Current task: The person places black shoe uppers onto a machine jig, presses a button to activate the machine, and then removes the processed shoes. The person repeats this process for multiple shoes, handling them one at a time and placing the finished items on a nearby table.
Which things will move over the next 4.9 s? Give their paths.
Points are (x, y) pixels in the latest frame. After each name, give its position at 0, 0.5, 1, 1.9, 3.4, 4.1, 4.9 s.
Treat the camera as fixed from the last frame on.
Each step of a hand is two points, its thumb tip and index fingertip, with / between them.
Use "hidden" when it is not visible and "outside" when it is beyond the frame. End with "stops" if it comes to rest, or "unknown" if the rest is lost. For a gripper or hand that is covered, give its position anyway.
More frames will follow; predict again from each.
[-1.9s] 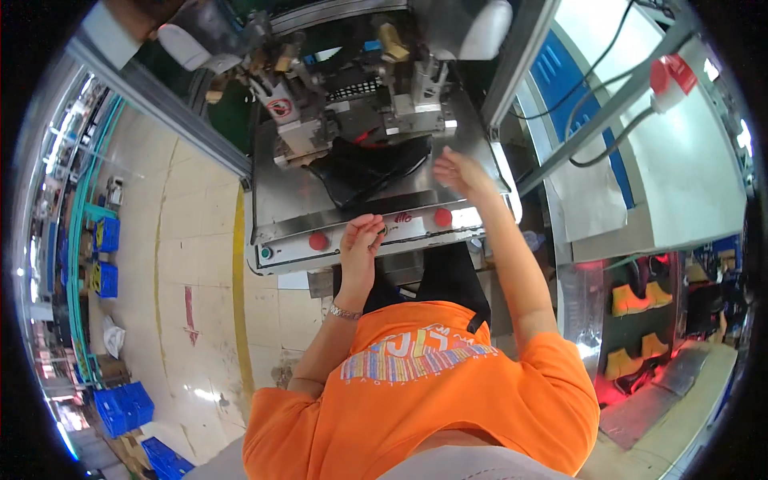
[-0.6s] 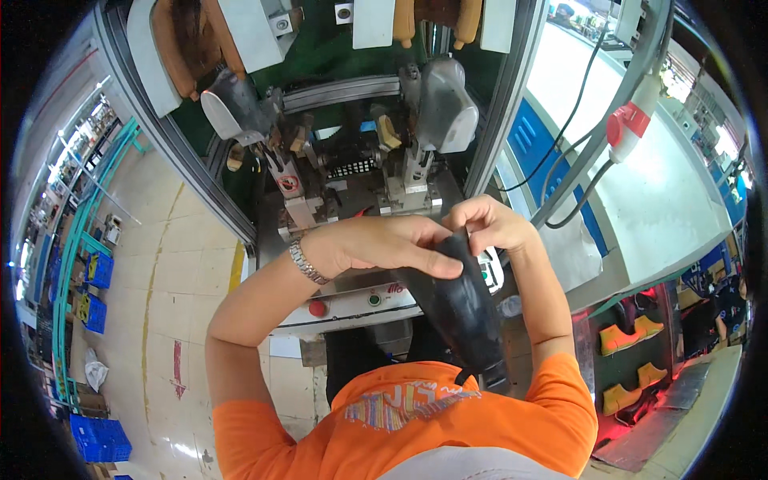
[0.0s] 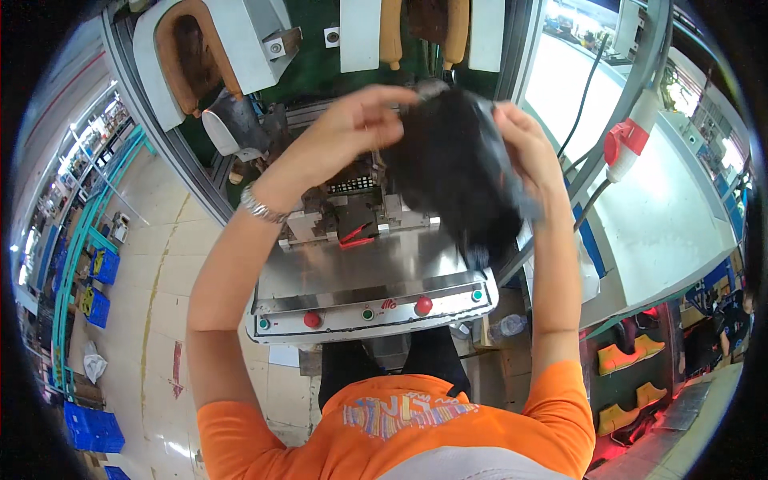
black leather boot upper: (458, 168) (429, 150) (431, 137) (436, 138) (434, 132) (436, 134) (423, 122)
left hand: (395, 132)/(408, 110) (388, 121)/(378, 107) (451, 233)/(466, 191) (432, 242)/(451, 204) (453, 229)/(460, 186) (446, 227)/(459, 188) (398, 315)/(403, 308)
right hand: (496, 114)/(491, 118) (466, 120)/(457, 120) (445, 198)/(430, 194) (441, 193)/(427, 191) (433, 207)/(428, 203) (430, 206)/(427, 200) (479, 296)/(496, 277)

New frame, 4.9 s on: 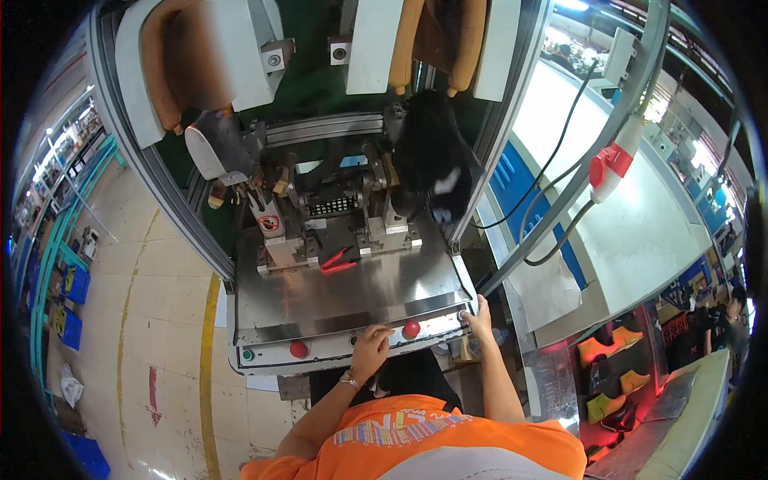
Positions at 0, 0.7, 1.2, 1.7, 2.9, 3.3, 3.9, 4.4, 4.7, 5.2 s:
black leather boot upper: (604, 374) (604, 374) (604, 374) (604, 374) (565, 372) (439, 400) (290, 306) (217, 212) (225, 223) (220, 174)
left hand: (387, 340)/(391, 333) (388, 341)/(391, 337) (383, 343)/(385, 341) (295, 343)/(293, 335) (395, 326)/(404, 322) (451, 356)/(439, 338) (256, 262)/(278, 220) (196, 182)/(206, 167) (192, 210)/(203, 198) (204, 160)/(208, 150)
right hand: (463, 315)/(479, 295) (473, 306)/(481, 298) (476, 314)/(483, 306) (578, 382)/(581, 385) (589, 359)/(589, 359) (461, 348)/(452, 311) (354, 231)/(328, 222) (267, 144)/(262, 136) (280, 147)/(275, 139) (263, 137)/(260, 128)

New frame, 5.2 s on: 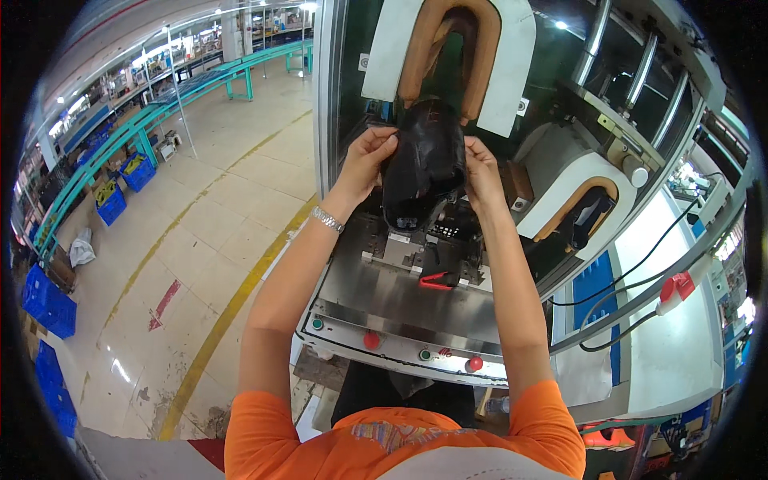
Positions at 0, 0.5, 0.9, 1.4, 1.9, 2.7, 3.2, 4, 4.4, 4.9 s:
black leather boot upper: (583, 218) (583, 218) (583, 218) (583, 218) (583, 218) (583, 218) (583, 218) (583, 218) (583, 218) (577, 278)
black leather boot upper: (424, 162) (426, 153) (413, 166) (423, 155) (427, 138) (426, 141) (429, 159) stops
left hand: (393, 138)/(397, 131) (394, 118)/(404, 110) (383, 136)/(383, 130) (412, 177)/(421, 154) (411, 216)/(427, 185) (406, 217)/(426, 189) (384, 247)/(392, 216) (316, 314)/(301, 293) (422, 299)/(425, 278) (532, 348)/(546, 310)
right hand: (453, 149)/(453, 139) (459, 128)/(460, 119) (454, 164)/(443, 160) (415, 216)/(406, 215) (422, 202)/(411, 199) (418, 208)/(410, 207) (422, 220)/(419, 218) (620, 277)/(632, 268) (612, 294)/(630, 276) (603, 318)/(616, 312)

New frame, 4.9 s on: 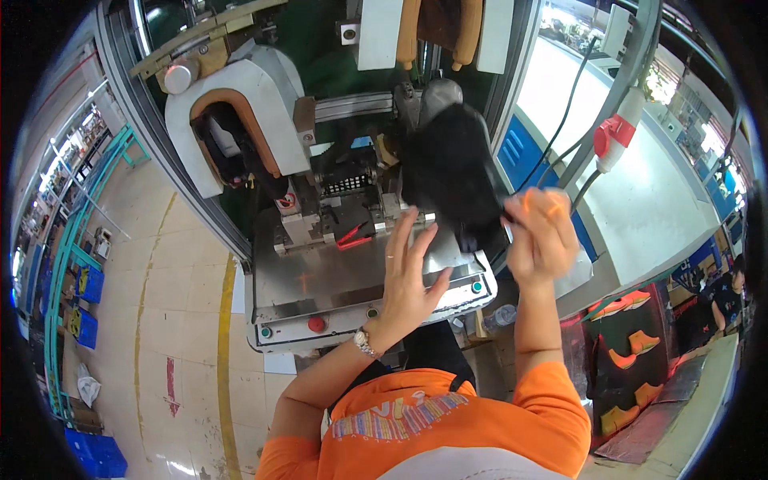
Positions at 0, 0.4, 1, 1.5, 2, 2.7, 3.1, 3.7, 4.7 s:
black leather boot upper: (454, 174) (491, 246) (532, 372) hidden hidden hidden hidden hidden hidden
black leather boot upper: hidden hidden (610, 367) (610, 367) (610, 366) (619, 341) (556, 325) (519, 271) (462, 177)
left hand: (450, 270)/(435, 225) (508, 311)/(488, 271) (489, 346)/(482, 349) (434, 320)/(439, 321) (313, 321)/(323, 329) (329, 327)/(341, 332) (500, 273)/(522, 299) (500, 212)/(508, 233) (413, 118)/(414, 116)
right hand: (505, 207)/(514, 194) (510, 317)/(529, 277) (547, 366)/(551, 359) (650, 340)/(644, 348) (622, 379)/(628, 385) (623, 358)/(625, 357) (614, 320)/(615, 311) (589, 236)/(585, 194) (501, 136)/(486, 114)

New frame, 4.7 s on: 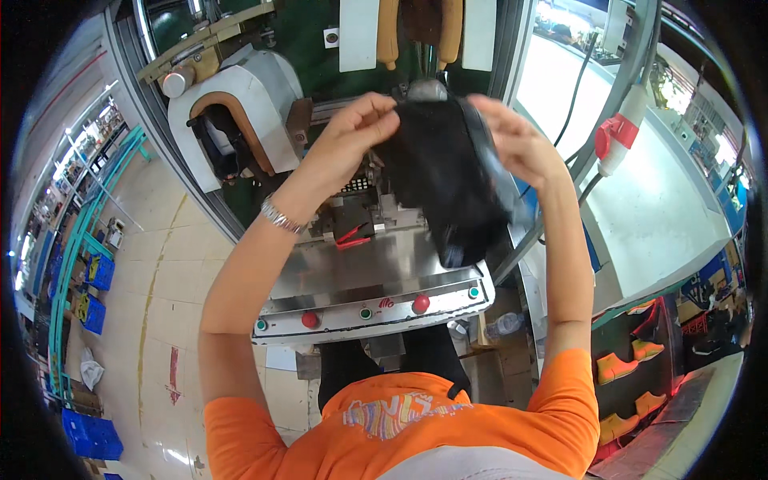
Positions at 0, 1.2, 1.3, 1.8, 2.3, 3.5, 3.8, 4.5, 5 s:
black leather boot upper: (446, 178) (429, 127) (427, 128) (427, 130) (433, 131) (434, 132) (423, 118) stops
left hand: (396, 119)/(399, 117) (450, 227)/(470, 190) (447, 235)/(470, 196) (441, 243)/(456, 212) (445, 249)/(447, 234) (436, 233)/(450, 201) (384, 255)/(393, 226) (207, 132)/(191, 121) (171, 139)/(164, 133)
right hand: (488, 135)/(474, 114) (434, 196)/(415, 191) (434, 197)/(415, 192) (426, 190)/(410, 186) (425, 191)/(412, 187) (423, 176)/(417, 171) (476, 266)/(489, 256) (482, 289)/(497, 279) (485, 286)/(488, 276)

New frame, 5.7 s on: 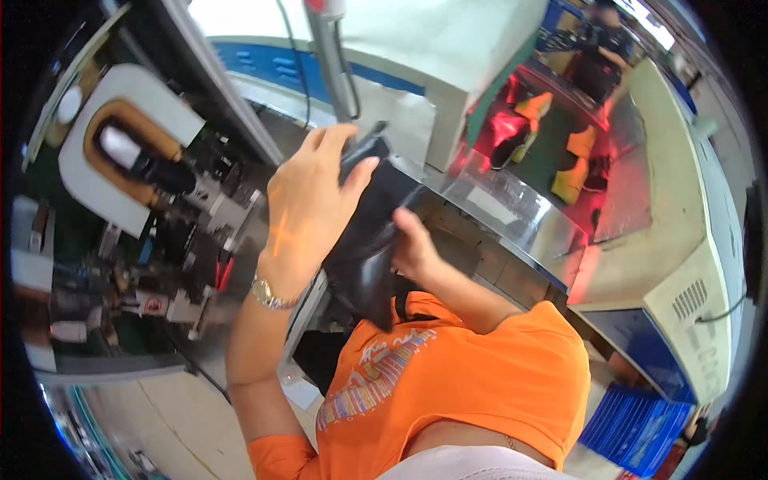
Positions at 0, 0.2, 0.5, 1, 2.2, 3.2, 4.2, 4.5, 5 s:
black leather boot upper: (370, 234) (479, 174) (512, 119) hidden hidden hidden hidden hidden hidden
black leather boot upper: (506, 146) (508, 141) (509, 135) (510, 129) (324, 211) (161, 322) (104, 267) (112, 274) (98, 285)
left hand: (359, 162)/(345, 138) (344, 199)/(335, 176) (312, 231)/(306, 218) (287, 289)/(283, 280) (309, 231)/(319, 212) (109, 361)/(110, 349) (65, 303)/(67, 304) (112, 317)/(114, 319) (108, 348)/(81, 340)
right hand: (398, 212)/(374, 196) (515, 166)/(496, 155) (538, 108)/(535, 113) (495, 155)/(503, 157) (398, 224)/(378, 209) (129, 290)/(124, 288) (74, 241)/(70, 234) (113, 269)/(115, 271) (146, 280)/(148, 287)

